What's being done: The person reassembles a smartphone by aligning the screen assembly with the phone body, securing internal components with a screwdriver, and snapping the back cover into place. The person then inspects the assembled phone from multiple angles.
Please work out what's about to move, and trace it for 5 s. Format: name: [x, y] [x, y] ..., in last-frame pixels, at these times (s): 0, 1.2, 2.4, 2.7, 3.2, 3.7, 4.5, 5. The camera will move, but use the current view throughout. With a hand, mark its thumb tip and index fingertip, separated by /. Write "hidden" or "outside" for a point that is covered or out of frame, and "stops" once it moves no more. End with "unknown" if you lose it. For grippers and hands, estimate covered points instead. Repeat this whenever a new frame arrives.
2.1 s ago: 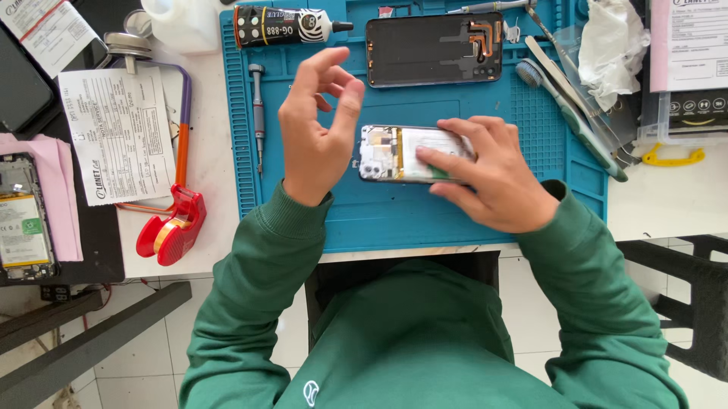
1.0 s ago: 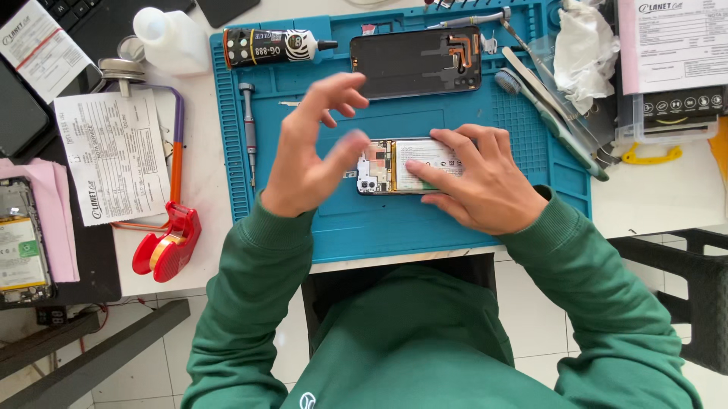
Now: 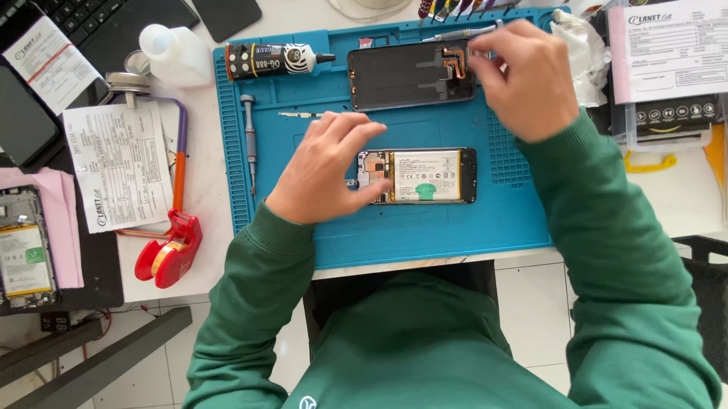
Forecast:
dark phone back cover with orange flex cable: [412, 75] [388, 66] [428, 107] [429, 106] [428, 109] stops
left hand: [388, 184]/[381, 130] [374, 100]/[370, 99] [362, 122]/[362, 79] stops
right hand: [478, 56]/[472, 49] [440, 30]/outside [389, 136]/[393, 127] [385, 143]/[389, 143] [383, 143]/[390, 145] [383, 147]/[390, 151] [403, 173]/[383, 156] [394, 170]/[386, 155]

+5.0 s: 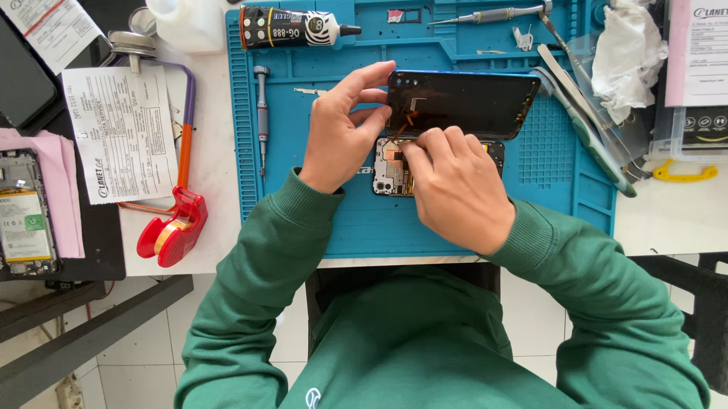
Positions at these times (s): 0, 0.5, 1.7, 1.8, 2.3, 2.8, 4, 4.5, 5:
dark phone back cover with orange flex cable: [462, 103] [462, 104] [446, 102] stops
small silver metal bracket: [314, 91] [314, 91] [339, 94] [337, 93] [383, 97] [416, 128] [397, 137] [401, 143] [401, 143]
left hand: [384, 109]/[392, 66] [383, 110]/[392, 66] [325, 92]/[323, 91] [327, 92]/[322, 93] [378, 109]/[381, 106] [417, 140]/[418, 137] [388, 141]/[398, 133] [396, 169]/[399, 169] [400, 173]/[401, 167]
right hand: [417, 163]/[410, 145] [420, 155]/[409, 148] [485, 91]/[481, 62] [483, 94]/[479, 63] [461, 107]/[457, 86] [426, 131]/[421, 105] [412, 138]/[415, 136] stops

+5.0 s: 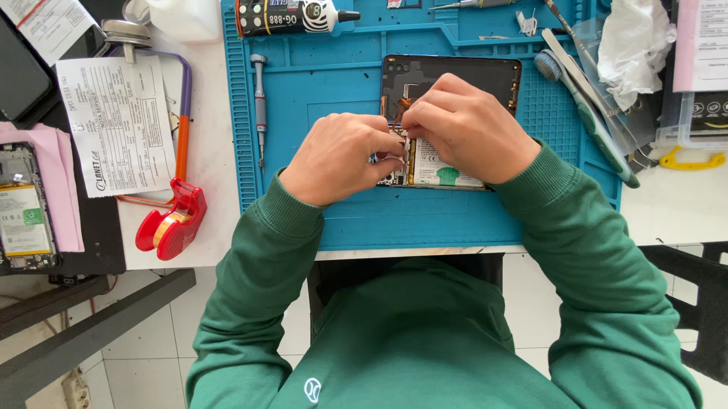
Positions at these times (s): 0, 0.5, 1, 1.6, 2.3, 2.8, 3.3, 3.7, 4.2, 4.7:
blue-gray precision screwdriver: [260, 110] [260, 110] [260, 110] [260, 110] [260, 110] [260, 110] [258, 109] [336, 156] [430, 182] [481, 135]
left hand: [400, 163]/[401, 156] [407, 165]/[405, 157] [411, 173]/[405, 158] [407, 151]/[402, 135] [289, 41]/[256, 8] [189, 69]/[171, 51] [264, 110]/[257, 112] [331, 160]/[338, 146] [429, 201]/[427, 181] [428, 180]/[432, 169]
right hand: [411, 125]/[413, 128] [411, 129]/[410, 128] [436, 127]/[417, 129] [633, 64]/[636, 51] [658, 28]/[683, 10] [607, 184]/[617, 173] [563, 161]/[569, 161] [478, 201]/[478, 166] [447, 174]/[457, 153] [473, 159]/[520, 93]

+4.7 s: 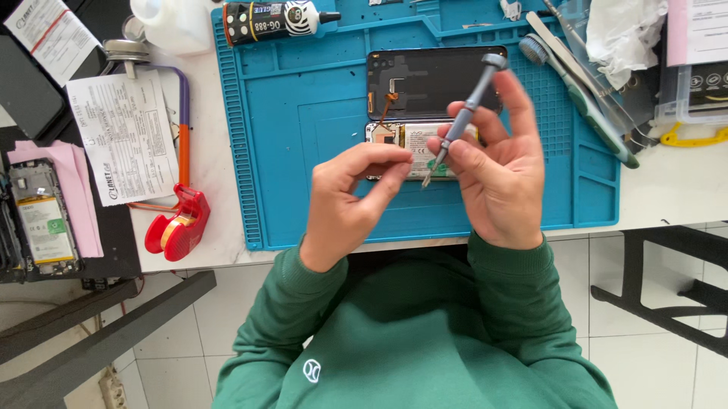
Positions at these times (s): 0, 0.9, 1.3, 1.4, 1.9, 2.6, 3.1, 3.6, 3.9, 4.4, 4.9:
blue-gray precision screwdriver: [462, 120] [500, 123] [499, 129] [496, 129] [481, 127] [478, 98] [490, 105] [530, 89] [522, 96] [498, 114] [495, 117]
left hand: [410, 168]/[412, 157] [426, 153]/[421, 151] [419, 155]/[419, 155] [414, 156]/[415, 157] [410, 165]/[410, 168] [418, 150]/[417, 155] [421, 138]/[425, 138] [398, 136]/[370, 125] [408, 143]/[374, 119] [411, 147]/[376, 119] [411, 148]/[375, 120]
right hand: [454, 146]/[500, 75] [469, 131]/[579, 83] [461, 141]/[574, 92] [460, 142]/[571, 89] [449, 147]/[559, 79] [446, 125]/[527, 42] [434, 141]/[453, 102] [470, 110]/[604, 35] [461, 119]/[634, 63] [455, 132]/[579, 86] [450, 134]/[568, 96]

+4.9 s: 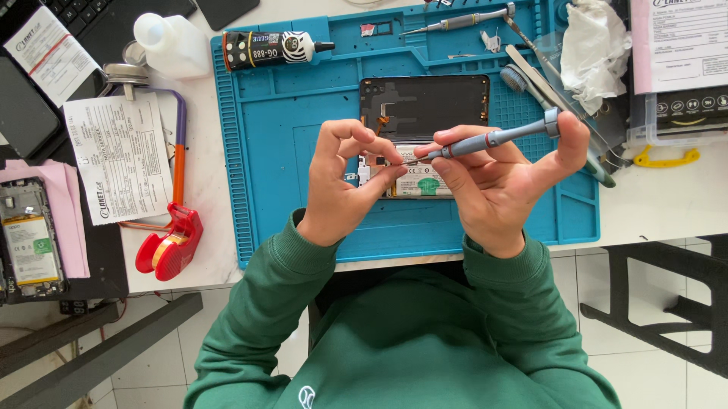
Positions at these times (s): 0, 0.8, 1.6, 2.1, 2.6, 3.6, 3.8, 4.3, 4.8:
blue-gray precision screwdriver: [482, 141] [477, 143] [449, 124] [420, 103] [407, 111] [405, 125] [398, 121] [404, 125] [390, 140]
left hand: [405, 169]/[370, 142] [402, 168]/[371, 143] [378, 153]/[367, 122] [365, 162]/[379, 165] [365, 154]/[374, 163] [365, 158]/[379, 166] [366, 160]/[377, 172] [327, 143]/[354, 131] [266, 135]/[273, 140]
right hand: [441, 155]/[547, 122] [435, 156]/[534, 127] [434, 143]/[494, 93] [409, 128]/[439, 75] [398, 136]/[415, 88] [395, 138]/[413, 108] [394, 130]/[400, 107] [399, 151]/[422, 115] [406, 134]/[401, 136]

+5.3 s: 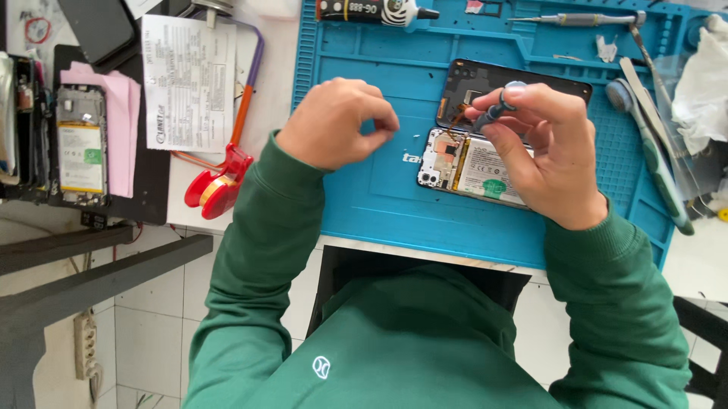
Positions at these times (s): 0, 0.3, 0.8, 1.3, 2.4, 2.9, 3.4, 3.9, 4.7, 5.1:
blue-gray precision screwdriver: [493, 111] [527, 107] [560, 94] [555, 92] [555, 90] [558, 89] [560, 88] [552, 91] [600, 89] [587, 100]
left hand: [389, 130]/[393, 133] [448, 142]/[447, 134] [462, 148]/[461, 136] [460, 146]/[458, 138] [459, 142]/[455, 140] [461, 141]/[457, 136] [461, 137]/[456, 136] [453, 142]/[449, 141] [452, 141]/[441, 134] [462, 148]/[450, 121]
right hand: [490, 130]/[514, 98] [518, 122]/[570, 83] [545, 108]/[629, 59] [539, 107]/[624, 55] [543, 100]/[623, 52] [548, 101]/[628, 48] [547, 101]/[628, 52] [542, 102]/[619, 52] [592, 99]/[696, 46] [575, 111]/[672, 69]

